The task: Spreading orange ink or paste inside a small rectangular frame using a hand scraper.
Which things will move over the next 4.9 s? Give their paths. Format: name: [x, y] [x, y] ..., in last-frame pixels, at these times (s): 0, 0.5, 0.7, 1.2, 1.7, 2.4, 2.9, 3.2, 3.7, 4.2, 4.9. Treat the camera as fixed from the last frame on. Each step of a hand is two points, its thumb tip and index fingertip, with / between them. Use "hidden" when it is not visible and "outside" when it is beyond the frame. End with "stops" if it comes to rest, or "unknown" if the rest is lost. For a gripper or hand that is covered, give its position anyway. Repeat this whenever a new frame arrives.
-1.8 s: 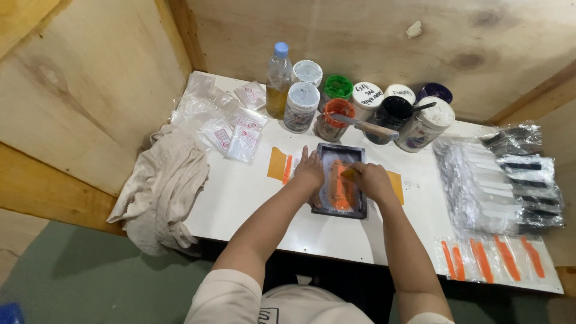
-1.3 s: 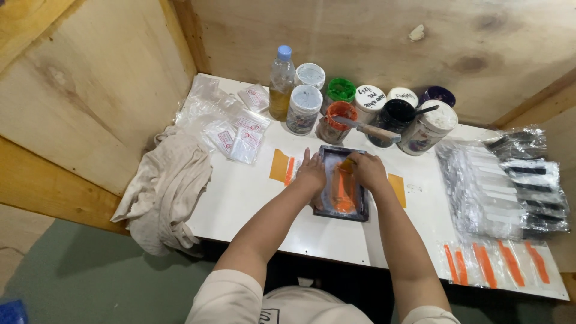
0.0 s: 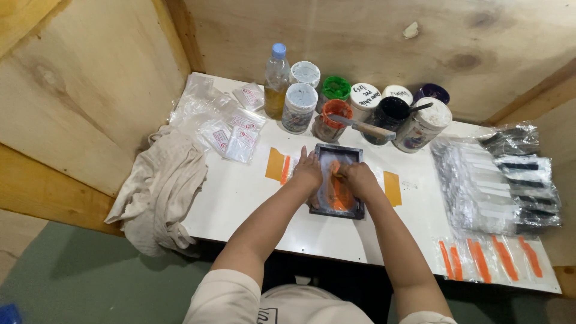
small yellow scraper: [340, 174] [338, 195] [340, 199] [349, 182] [339, 200] [337, 205] [337, 204] [336, 204] [336, 203] [336, 201] [344, 159]
left hand: [305, 198]/[319, 164] [304, 194]/[320, 164] [302, 199]/[319, 164] [303, 201]/[319, 165] [305, 194]/[320, 164] [305, 195]/[321, 164] [307, 192]/[322, 163] [305, 196]/[321, 164] [303, 195]/[321, 164] [311, 187]/[322, 164] [308, 187]/[321, 164]
right hand: [339, 180]/[342, 176] [340, 200]/[341, 195] [340, 207]/[339, 202] [355, 182]/[349, 171] [345, 205]/[340, 197] [347, 205]/[340, 203] [344, 205]/[339, 202] [345, 205]/[339, 199] [344, 204]/[338, 199] [345, 202]/[339, 198] [350, 157]/[343, 152]

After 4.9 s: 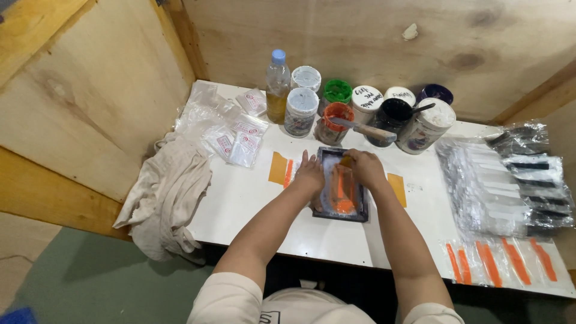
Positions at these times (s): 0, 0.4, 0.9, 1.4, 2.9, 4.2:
small yellow scraper: [347, 161] [342, 166] [339, 179] [339, 200] [339, 207] [339, 200]
left hand: [310, 189]/[322, 167] [309, 194]/[323, 166] [307, 199]/[323, 166] [306, 199]/[323, 167] [312, 193]/[324, 166] [321, 213]/[322, 167]
right hand: [353, 160]/[345, 154] [348, 165]/[342, 162] [339, 180]/[337, 176] [343, 200]/[338, 198] [346, 207]/[338, 203] [342, 201]/[338, 198]

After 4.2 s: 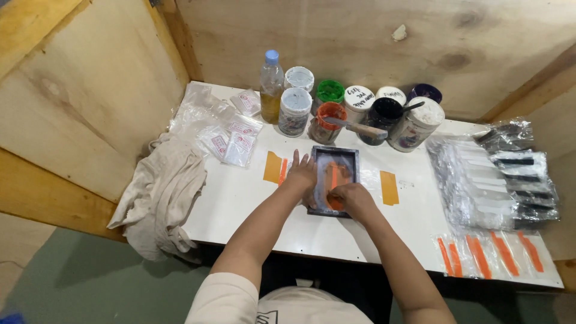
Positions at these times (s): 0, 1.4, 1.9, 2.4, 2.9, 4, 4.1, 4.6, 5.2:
small yellow scraper: [333, 198] [335, 204] [339, 164] [336, 170] [334, 169] [333, 170] [332, 171] [335, 200] [338, 198]
left hand: [315, 210]/[316, 166] [318, 183]/[317, 179] [317, 184]/[318, 179] [316, 183]/[317, 178] [320, 178]/[319, 165] [319, 188]/[317, 166] stops
right hand: [336, 198]/[332, 196] [340, 206]/[333, 199] [340, 164]/[335, 158] [336, 169]/[333, 167] [338, 172]/[332, 169] [334, 173]/[332, 170] [335, 175]/[333, 173] [337, 203]/[334, 200] [345, 199]/[337, 193]

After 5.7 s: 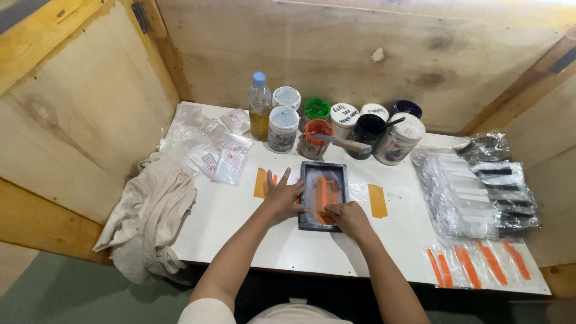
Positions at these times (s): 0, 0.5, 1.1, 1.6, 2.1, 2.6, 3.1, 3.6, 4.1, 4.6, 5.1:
small yellow scraper: [327, 213] [328, 216] [330, 218] [335, 213] [335, 180] [331, 188] [329, 217] [331, 212] [332, 188] [329, 180] [326, 187]
right hand: [332, 216]/[325, 210] [333, 218]/[327, 212] [334, 222]/[327, 215] [338, 215]/[333, 207] [336, 182]/[331, 174] [332, 189]/[328, 186] [332, 220]/[325, 217] [333, 221]/[326, 213] [333, 187]/[329, 181] [333, 179]/[329, 174] [326, 188]/[325, 186]

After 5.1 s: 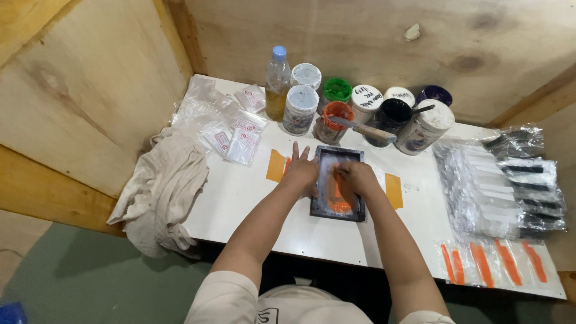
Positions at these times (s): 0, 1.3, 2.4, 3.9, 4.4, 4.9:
small yellow scraper: [339, 171] [342, 162] [335, 199] [342, 162] [339, 166] [336, 199]
right hand: [339, 172]/[338, 170] [345, 160]/[340, 153] [338, 203]/[334, 200] [346, 161]/[342, 154] [341, 166]/[339, 163] [338, 202]/[336, 200]

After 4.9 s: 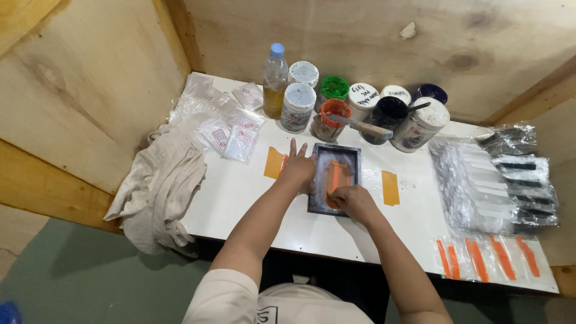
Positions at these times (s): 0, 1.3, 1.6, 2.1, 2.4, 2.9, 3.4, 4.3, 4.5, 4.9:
small yellow scraper: [334, 199] [335, 167] [333, 184] [343, 191] [338, 205] [341, 208] [347, 211] stops
left hand: [318, 194]/[314, 159] [315, 192]/[313, 163] [315, 194]/[312, 163] [316, 194]/[312, 164] [323, 186]/[315, 164] [296, 179]/[297, 169] [308, 188]/[302, 174] [311, 188]/[302, 176] stops
right hand: [336, 201]/[334, 200] [335, 169]/[334, 168] [335, 187]/[334, 186] [345, 194]/[343, 189] [341, 209]/[336, 206] [345, 207]/[348, 199] [359, 204]/[365, 199] stops

